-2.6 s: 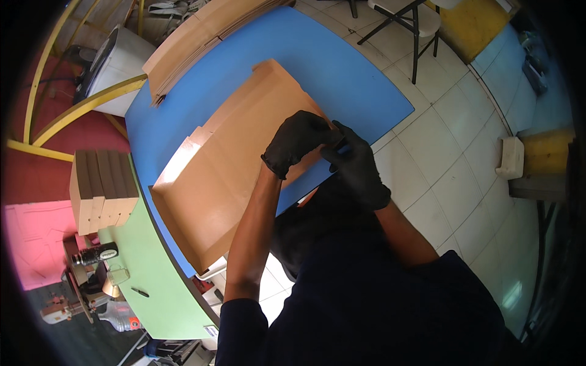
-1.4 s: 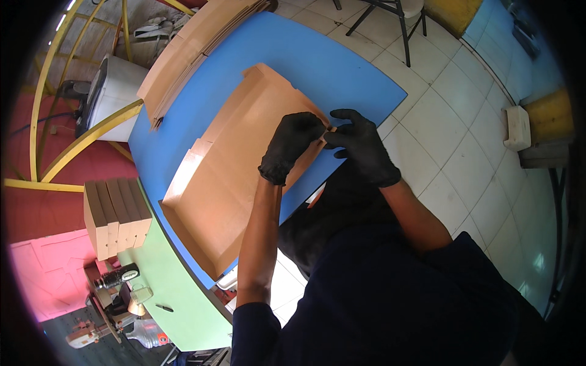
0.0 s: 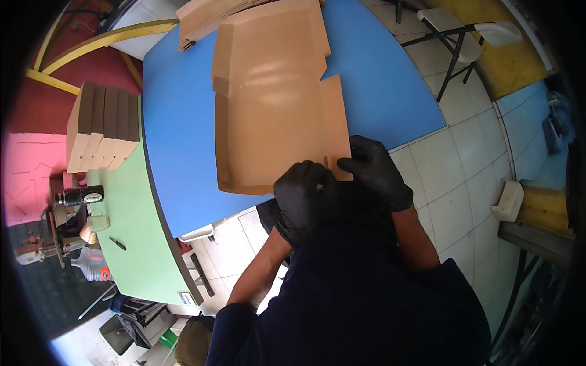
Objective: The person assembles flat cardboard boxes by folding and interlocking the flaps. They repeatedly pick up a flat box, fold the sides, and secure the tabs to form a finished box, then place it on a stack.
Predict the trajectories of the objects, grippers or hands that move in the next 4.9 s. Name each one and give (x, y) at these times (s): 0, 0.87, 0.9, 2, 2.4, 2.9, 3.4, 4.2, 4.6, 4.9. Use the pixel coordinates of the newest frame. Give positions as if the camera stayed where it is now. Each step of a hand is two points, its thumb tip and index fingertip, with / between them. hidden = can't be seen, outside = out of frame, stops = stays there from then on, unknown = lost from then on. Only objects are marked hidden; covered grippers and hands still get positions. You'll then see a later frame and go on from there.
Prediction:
brown cardboard pizza box: (273, 91) (269, 95) (268, 94) (245, 113) (238, 126) (238, 131) (239, 126) (255, 120) (253, 117) (249, 118)
left hand: (328, 176)/(321, 183) (318, 185)/(314, 178) (318, 185)/(315, 177) (269, 184)/(266, 169) (304, 180)/(295, 147) (300, 149)/(306, 145) (303, 153)/(311, 141) (359, 116)/(358, 111) (353, 104)/(352, 103) (356, 112)/(356, 115)
right hand: (341, 161)/(338, 148) (326, 174)/(330, 153) (326, 173)/(331, 152) (328, 176)/(324, 142) (370, 132)/(352, 114) (369, 149)/(352, 133) (355, 129)/(346, 115) (361, 124)/(366, 109) (360, 122)/(367, 111) (358, 117)/(367, 106)

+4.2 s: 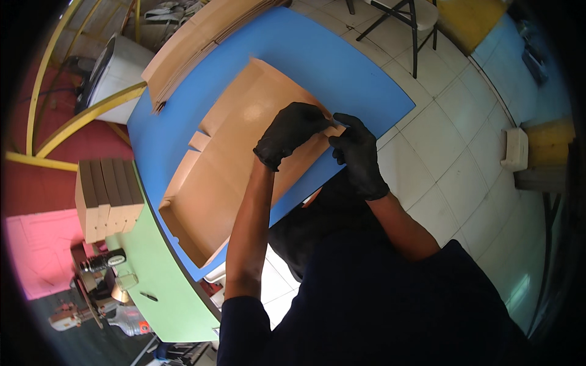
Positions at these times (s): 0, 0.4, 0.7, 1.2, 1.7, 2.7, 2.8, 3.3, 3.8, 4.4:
left hand: (326, 127)/(325, 122) (318, 118)/(317, 116) (322, 125)/(324, 127) (322, 125)/(321, 125) (310, 120)/(313, 122) (274, 122)/(273, 126) (276, 122)/(274, 125) (266, 126)/(262, 126) (273, 119)/(270, 129) (301, 159)/(289, 146)
right hand: (330, 134)/(333, 118) (329, 132)/(335, 119) (326, 129)/(334, 114) (350, 124)/(348, 113) (322, 145)/(315, 89) (280, 127)/(254, 92) (284, 123)/(254, 92) (286, 125)/(259, 104) (276, 147)/(255, 121) (289, 106)/(275, 84)

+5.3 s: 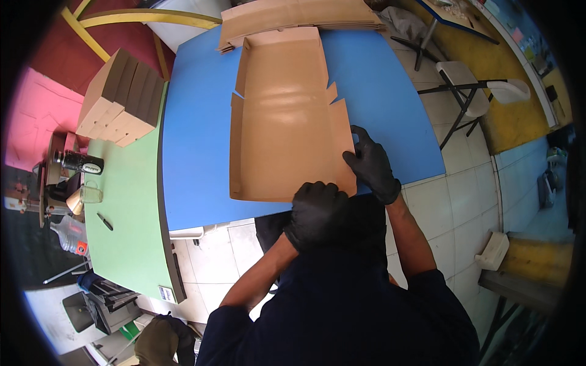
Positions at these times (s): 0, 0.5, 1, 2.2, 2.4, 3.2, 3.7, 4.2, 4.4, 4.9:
brown cardboard pizza box: (286, 110) (282, 114) (282, 120) (278, 120) (278, 112) (305, 138) (309, 152) (305, 166) (304, 161) (281, 103)
left hand: (343, 202)/(337, 201) (325, 191)/(319, 193) (308, 193)/(305, 193) (311, 204)/(310, 194) (316, 201)/(312, 190) (274, 150)/(263, 143) (264, 148)/(259, 157) (259, 181)/(256, 175) (256, 174)/(253, 171) (326, 97)/(322, 110)
right hand: (347, 153)/(351, 128) (335, 181)/(341, 154) (327, 194)/(331, 172) (322, 195)/(327, 171) (318, 193)/(324, 165) (337, 139)/(344, 124) (344, 125)/(352, 133) (354, 158)/(358, 155) (352, 149)/(356, 147) (327, 97)/(333, 100)

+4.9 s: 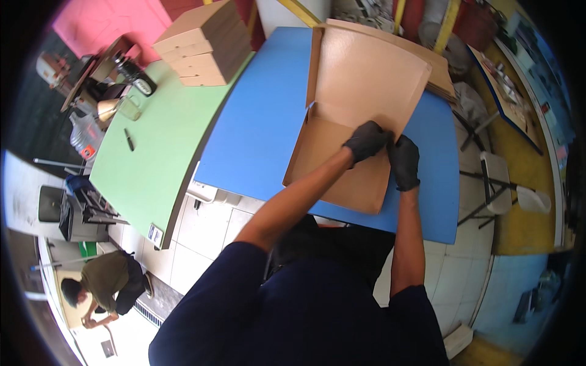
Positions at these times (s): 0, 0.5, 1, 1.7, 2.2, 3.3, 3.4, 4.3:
brown cardboard pizza box: (350, 124) (344, 123) (340, 121) (343, 123) (341, 122) (369, 131) (372, 135) (390, 128)
left hand: (391, 138)/(382, 146) (385, 137)/(382, 140) (374, 140)/(374, 142) (377, 138)/(378, 141) (381, 142)/(382, 142) (331, 125)/(329, 128) (337, 128)/(334, 128) (339, 144)/(331, 132)
right hand: (390, 138)/(392, 143) (394, 145)/(392, 137) (391, 142)/(390, 136) (392, 144)/(390, 137) (392, 143)/(394, 135) (410, 149)/(414, 144) (414, 149)/(419, 144) (344, 141)/(347, 138)

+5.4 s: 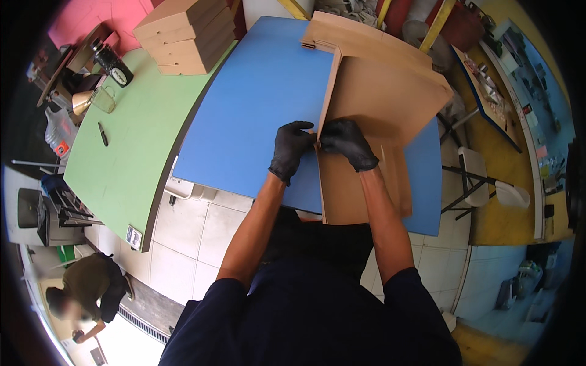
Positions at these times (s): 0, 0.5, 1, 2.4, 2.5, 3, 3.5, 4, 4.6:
brown cardboard pizza box: (371, 137) (366, 137) (360, 132) (357, 149) (356, 149) (356, 146) (350, 141) (344, 139) outside
left hand: (314, 135)/(310, 126) (316, 140)/(304, 117) (309, 131)/(316, 110) (303, 174)/(299, 162) (304, 174)/(299, 163) (300, 171)/(300, 156) (290, 174)/(290, 157) (304, 167)/(302, 152) (234, 143)/(232, 136)
right hand: (320, 135)/(320, 138) (316, 134)/(322, 137) (404, 132)/(407, 124) (371, 202)/(393, 180) (371, 203)/(393, 180) (370, 201)/(389, 179) (366, 194)/(371, 173) (362, 194)/(369, 172) (235, 14)/outside

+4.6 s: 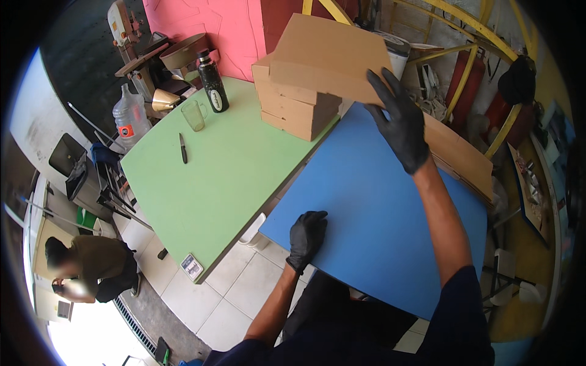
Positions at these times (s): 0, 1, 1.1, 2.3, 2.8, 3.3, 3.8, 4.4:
brown cardboard pizza box: (331, 57) (302, 59) stops
brown cardboard pizza box: (458, 154) (458, 154) (458, 154) (451, 146) (454, 145) (445, 186) (419, 206) (464, 235)
left hand: (326, 220)/(325, 212) (313, 228)/(315, 222) (312, 229)/(314, 223) (305, 227)/(306, 224) (307, 228)/(309, 222) (305, 217)/(303, 208) (304, 217)/(304, 211) (455, 162)/(443, 121)
right hand: (371, 107)/(371, 76) (413, 150)/(419, 142) (424, 154)/(429, 147) (440, 159)/(434, 154) (453, 139)/(450, 132) (474, 213)/(472, 205) (482, 224)/(491, 224) (532, 213)/(545, 192)

